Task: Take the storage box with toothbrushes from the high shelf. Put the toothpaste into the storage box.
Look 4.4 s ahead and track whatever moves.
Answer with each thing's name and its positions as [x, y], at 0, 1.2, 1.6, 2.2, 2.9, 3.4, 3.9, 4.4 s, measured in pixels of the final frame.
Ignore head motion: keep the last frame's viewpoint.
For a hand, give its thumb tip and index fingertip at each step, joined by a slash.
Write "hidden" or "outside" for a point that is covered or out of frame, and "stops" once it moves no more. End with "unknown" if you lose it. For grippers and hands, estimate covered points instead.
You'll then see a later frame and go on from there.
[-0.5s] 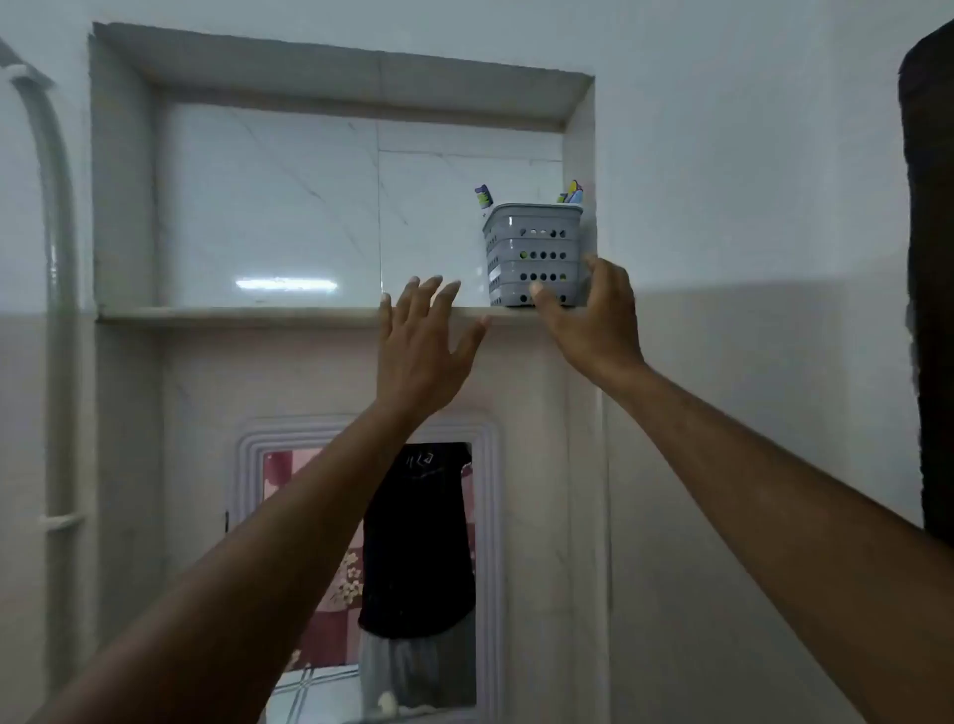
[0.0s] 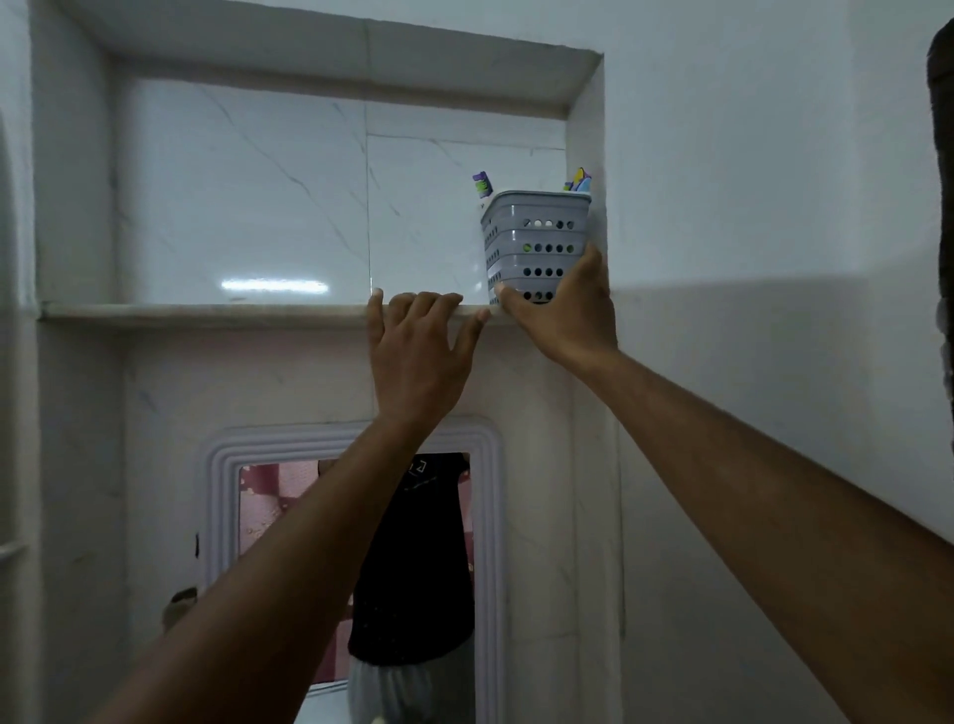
gray perforated toothbrush storage box: [535, 248] [664, 719] outside outside outside outside outside outside
left hand: [480, 314]/[452, 306] outside/[451, 668] outside outside outside outside outside outside
right hand: [493, 283]/[578, 245] outside/[691, 636] outside outside outside outside outside outside

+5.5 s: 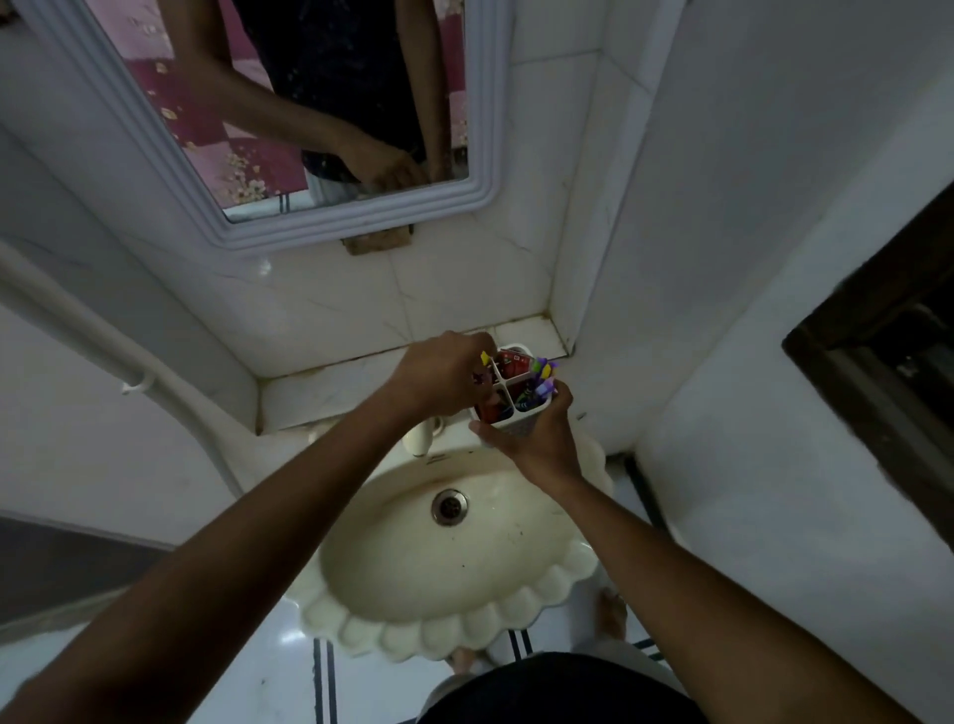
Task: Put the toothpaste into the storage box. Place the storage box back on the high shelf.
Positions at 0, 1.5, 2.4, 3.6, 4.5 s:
gray perforated toothbrush storage box: [514, 391] [556, 400] outside hidden hidden
dark red toothpaste tube with white cap: [514, 364] [568, 352] hidden hidden hidden
bright red toothpaste tube with red cap: [490, 403] [554, 378] hidden hidden hidden
left hand: [489, 387]/[488, 354] [481, 362]/[452, 332] outside unknown
right hand: [470, 427]/[543, 381] [525, 416]/[589, 353] unknown

